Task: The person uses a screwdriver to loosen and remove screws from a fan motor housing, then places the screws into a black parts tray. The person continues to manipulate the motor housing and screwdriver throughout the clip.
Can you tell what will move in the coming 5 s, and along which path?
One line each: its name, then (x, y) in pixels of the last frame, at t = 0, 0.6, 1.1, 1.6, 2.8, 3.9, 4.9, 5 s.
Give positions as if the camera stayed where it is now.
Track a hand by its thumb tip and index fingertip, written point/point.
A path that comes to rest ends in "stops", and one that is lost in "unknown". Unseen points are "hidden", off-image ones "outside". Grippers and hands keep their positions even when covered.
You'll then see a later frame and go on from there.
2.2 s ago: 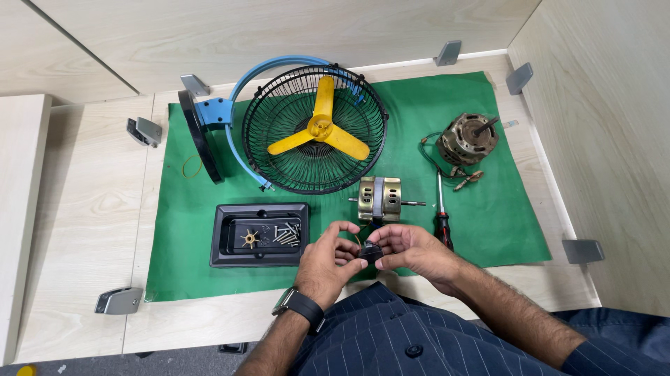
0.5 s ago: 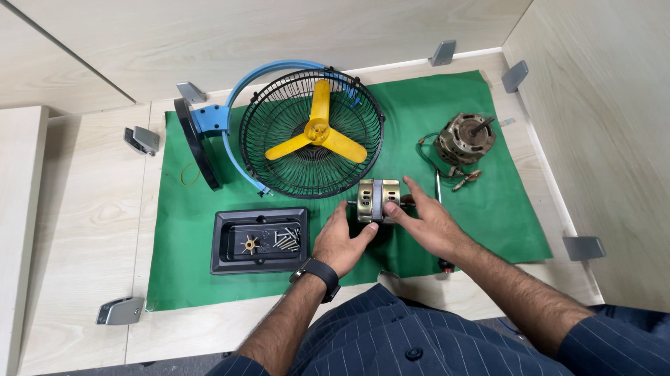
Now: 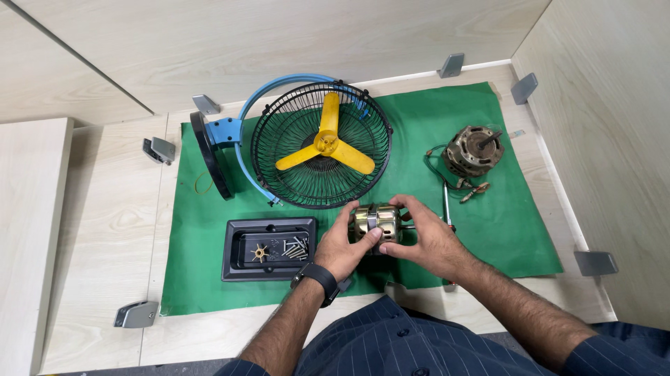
brass-colored fan motor: (376, 225) (379, 229) (380, 229) (383, 213) stops
left hand: (379, 231)/(357, 200) (379, 244)/(368, 220) (377, 235)/(369, 220) (381, 238)/(359, 198) (376, 250)/(364, 238) (378, 239)/(360, 227) (376, 234)/(369, 228) (376, 235)/(370, 228)
right hand: (383, 249)/(393, 199) (386, 259)/(388, 207) (389, 263)/(394, 194) (393, 233)/(408, 185) (389, 241)/(411, 197) (387, 246)/(397, 186) (395, 234)/(400, 224) (395, 236)/(400, 227)

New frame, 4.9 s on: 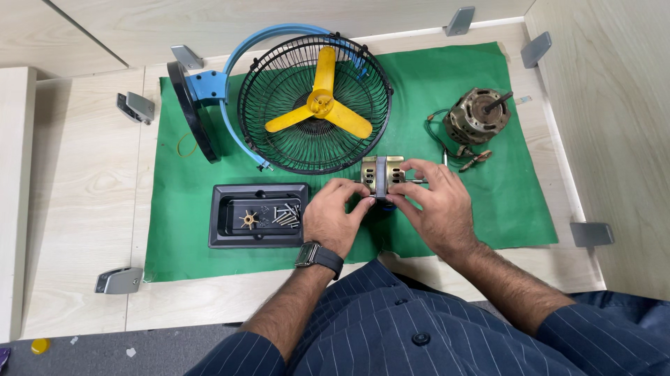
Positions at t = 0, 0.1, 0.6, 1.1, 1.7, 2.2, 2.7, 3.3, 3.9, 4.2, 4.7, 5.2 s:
red and black screwdriver: (445, 159) (445, 159) (445, 159) (452, 190) (439, 199) (442, 189) (435, 189) (433, 191) stops
right hand: (392, 202)/(397, 191) (391, 204)/(397, 195) (433, 196)/(462, 171) (450, 185)/(439, 184) (416, 205)/(430, 211) (401, 203)/(446, 215) (400, 204)/(442, 210) (403, 202)/(438, 206) (403, 204)/(438, 208) (405, 203)/(438, 204) (406, 203)/(439, 204) (403, 203)/(433, 205)

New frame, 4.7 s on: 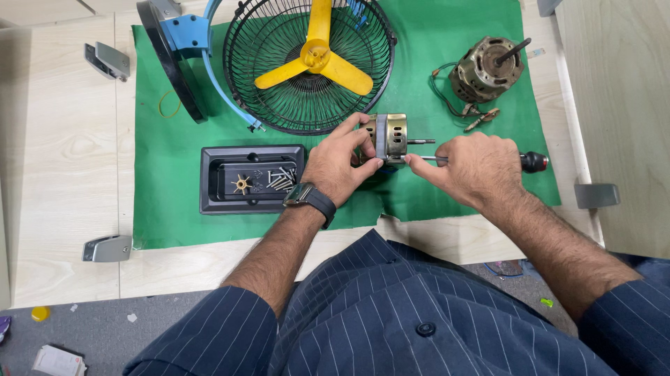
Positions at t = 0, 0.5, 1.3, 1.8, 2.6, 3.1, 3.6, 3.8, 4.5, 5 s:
red and black screwdriver: (461, 160) (458, 164) (443, 159) (450, 156) (450, 163) (452, 156) (449, 156) (449, 153) (447, 163) (444, 167)
left hand: (379, 167)/(363, 157) (378, 167)/(364, 158) (370, 164)/(368, 126) (369, 165)/(374, 121) (369, 165)/(375, 125) (367, 165)/(374, 124) (364, 165)/(371, 123) (365, 165)/(370, 122) (362, 166)/(373, 126) (363, 168)/(372, 127)
right hand: (410, 168)/(445, 169) (407, 168)/(439, 170) (443, 176)/(430, 158) (458, 170)/(451, 160) (455, 166)/(460, 166) (455, 169)/(458, 160) (453, 171)/(461, 142) (451, 172)/(477, 153) (453, 171)/(454, 164) (447, 179)/(464, 159)

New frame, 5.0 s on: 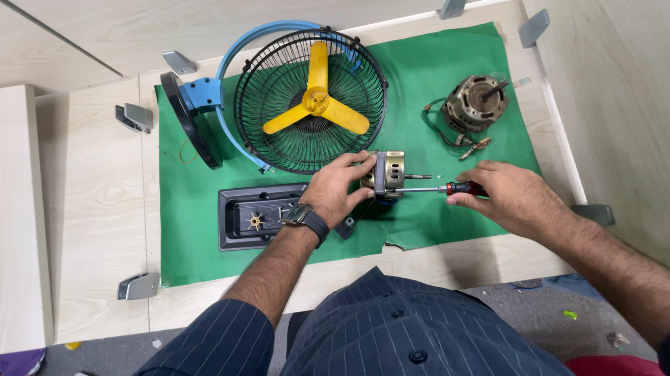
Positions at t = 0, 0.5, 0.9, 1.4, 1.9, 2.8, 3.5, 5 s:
left hand: (370, 195)/(375, 157) (371, 196)/(376, 158) (368, 197)/(374, 158) (368, 193)/(374, 158) (368, 192)/(371, 152) (378, 196)/(370, 145) (384, 202)/(370, 143) (375, 201)/(373, 146)
right hand: (449, 201)/(464, 181) (455, 194)/(465, 211) (457, 198)/(460, 208) (456, 201)/(460, 184) (457, 213)/(456, 213) (451, 194)/(444, 210) (459, 195)/(453, 207) (450, 208)/(456, 197)

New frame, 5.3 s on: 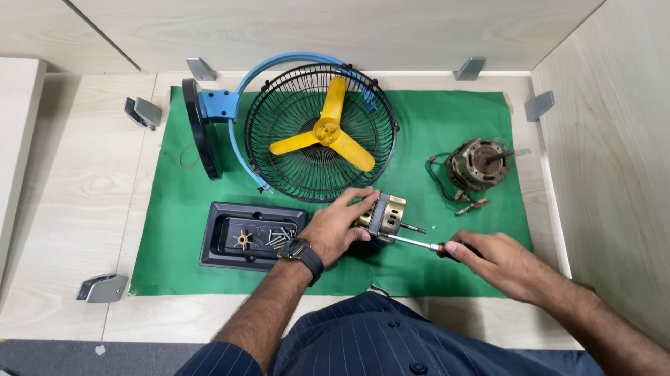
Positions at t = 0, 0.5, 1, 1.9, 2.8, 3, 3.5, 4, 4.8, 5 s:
brass-colored fan motor: (381, 215) (379, 219) (377, 216) (353, 217) stops
red and black screwdriver: (439, 248) (436, 250) (429, 246) (411, 240) stops
left hand: (369, 238)/(379, 192) (366, 243)/(379, 196) (370, 244)/(370, 193) (344, 247)/(349, 196) (341, 235)/(351, 195) stops
right hand: (449, 252)/(459, 256) (437, 266)/(447, 248) (413, 253)/(414, 202) (405, 251)/(411, 238) (416, 258)/(430, 246) (421, 245)/(428, 248) (422, 240)/(428, 249) (416, 255)/(432, 255) (418, 256)/(434, 244) (423, 242)/(430, 246)

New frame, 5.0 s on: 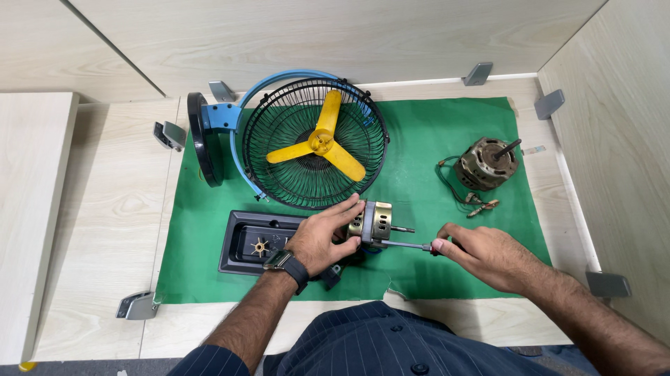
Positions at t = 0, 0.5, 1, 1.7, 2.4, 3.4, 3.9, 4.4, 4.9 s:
right hand: (439, 248)/(447, 252) (436, 255)/(446, 243) (435, 258)/(448, 234) (436, 259)/(449, 241) (435, 264)/(440, 245) (438, 264)/(450, 249) (437, 251)/(452, 247) (438, 248)/(446, 252) (434, 260)/(446, 244)

